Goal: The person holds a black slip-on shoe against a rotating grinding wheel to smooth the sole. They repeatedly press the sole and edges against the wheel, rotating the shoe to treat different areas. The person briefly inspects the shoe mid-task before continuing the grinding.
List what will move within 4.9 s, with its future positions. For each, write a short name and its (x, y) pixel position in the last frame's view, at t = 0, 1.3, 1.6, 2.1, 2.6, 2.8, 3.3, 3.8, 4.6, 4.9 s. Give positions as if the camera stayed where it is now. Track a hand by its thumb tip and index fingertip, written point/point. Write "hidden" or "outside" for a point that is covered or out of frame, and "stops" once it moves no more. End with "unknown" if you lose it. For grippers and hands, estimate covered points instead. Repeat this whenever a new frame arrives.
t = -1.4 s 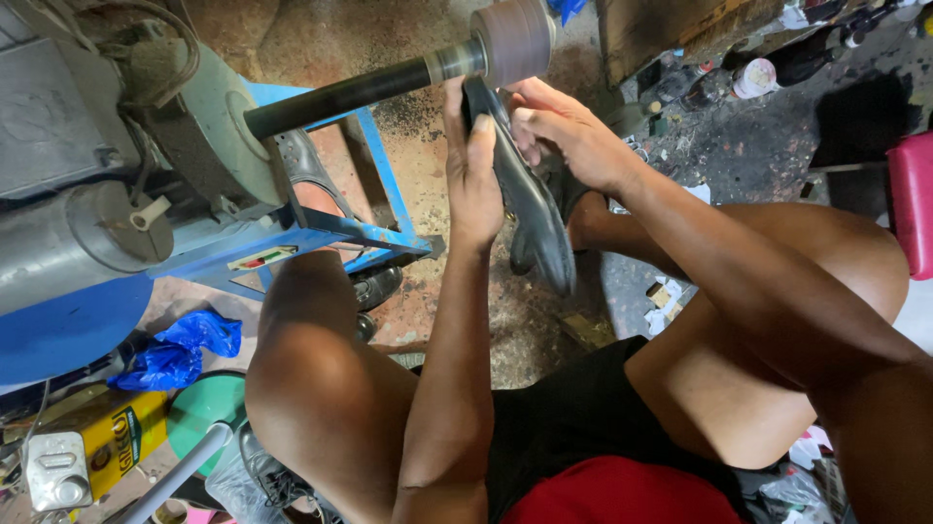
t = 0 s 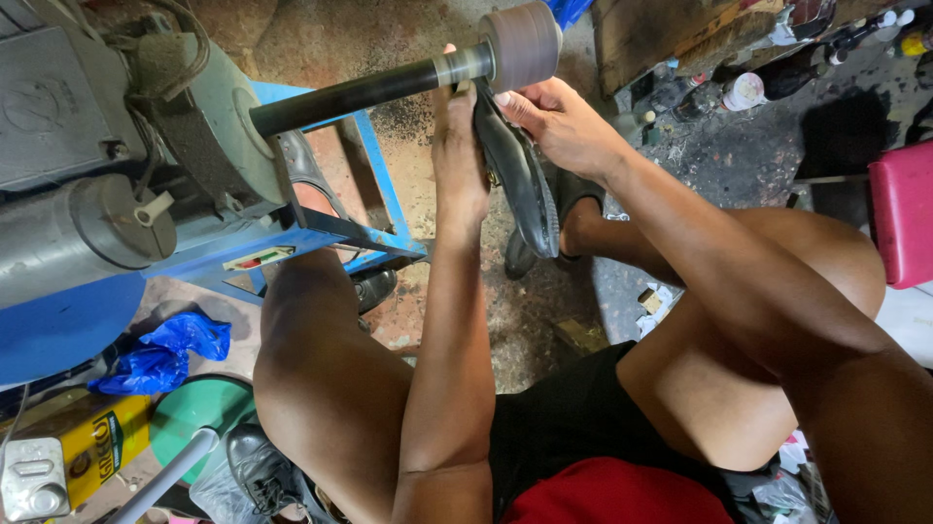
black slip-on shoe: (518, 172) (520, 182) (521, 185) (524, 188) (525, 193) (524, 193) (520, 187) (510, 179) (514, 185) (515, 185)
left hand: (462, 76)/(441, 41) (478, 116)/(465, 82) (478, 100)/(472, 74) (485, 121)/(459, 72) (487, 127)/(452, 76) (486, 134)/(450, 81) (487, 133)/(449, 78) (465, 95)/(467, 70) (476, 111)/(462, 77) (482, 124)/(458, 79)
right hand: (499, 98)/(505, 127) (502, 115)/(497, 112) (498, 108)/(484, 103) (504, 115)/(494, 107) (506, 125)/(497, 117) (508, 131)/(492, 110) (507, 113)/(492, 114) (498, 109)/(490, 113) (508, 117)/(500, 113) (499, 120)/(489, 105)

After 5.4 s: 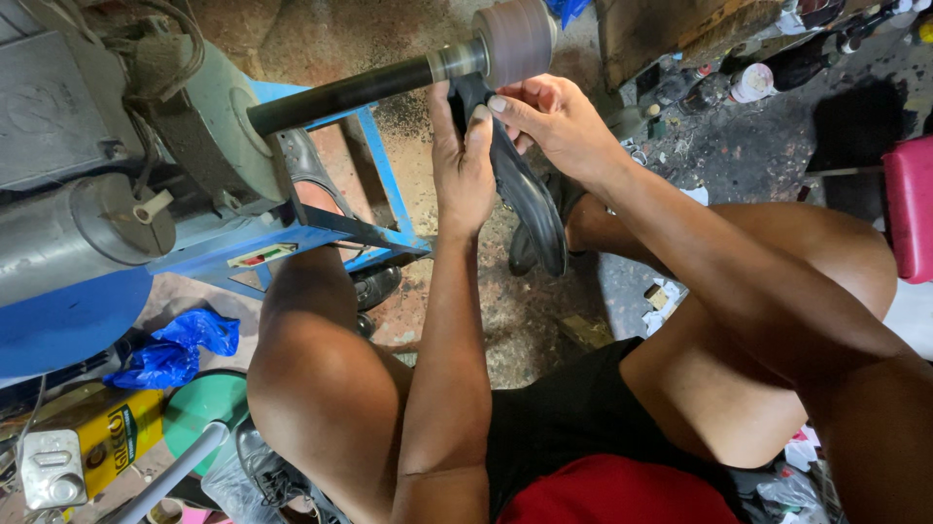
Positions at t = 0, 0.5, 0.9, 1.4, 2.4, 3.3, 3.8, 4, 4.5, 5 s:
left hand: (481, 114)/(453, 68) (485, 124)/(452, 71) (488, 137)/(460, 79) (478, 120)/(449, 75) (483, 129)/(450, 75) (487, 138)/(449, 77) (485, 133)/(450, 73) (470, 109)/(460, 75) (473, 90)/(436, 45) (494, 126)/(448, 70)
right hand: (496, 104)/(483, 102) (500, 113)/(491, 101) (503, 123)/(496, 102) (495, 109)/(489, 100) (500, 121)/(490, 100) (503, 126)/(490, 105) (504, 122)/(488, 103) (496, 118)/(481, 104) (500, 102)/(485, 98) (506, 116)/(491, 98)

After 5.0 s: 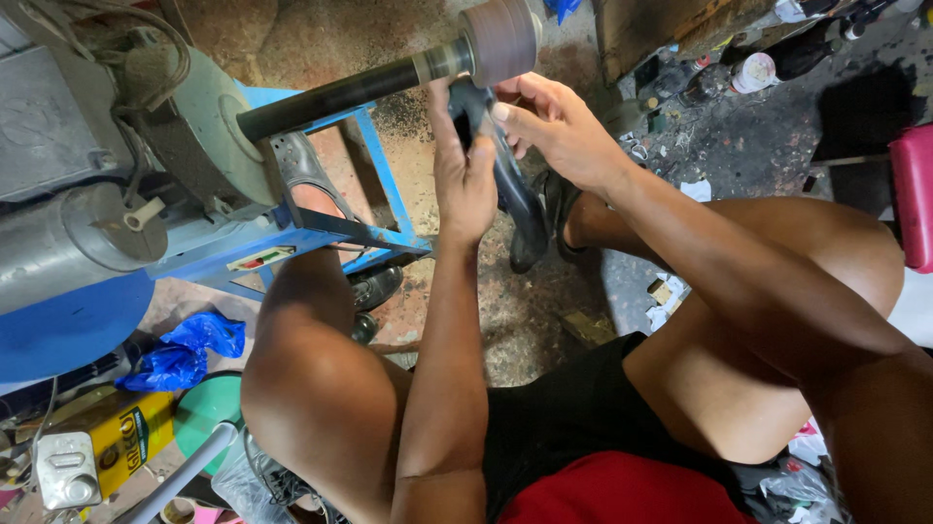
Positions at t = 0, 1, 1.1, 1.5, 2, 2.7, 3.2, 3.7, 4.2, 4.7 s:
black slip-on shoe: (506, 170) (495, 161) (495, 159) (497, 159) (501, 162) (498, 163) (497, 159) (499, 161) (501, 163) (481, 138)
left hand: (486, 125)/(439, 71) (470, 111)/(419, 71) (472, 115)/(423, 68) (476, 124)/(426, 73) (481, 134)/(434, 80) (469, 103)/(418, 71) (473, 124)/(421, 76) (479, 129)/(429, 78) (482, 137)/(432, 87) (440, 119)/(445, 141)
right hand: (497, 114)/(483, 96) (483, 103)/(475, 103) (484, 105)/(473, 99) (489, 112)/(479, 94) (492, 119)/(483, 97) (480, 93)/(472, 102) (486, 108)/(473, 96) (491, 116)/(478, 94) (494, 123)/(482, 99) (489, 144)/(477, 99)

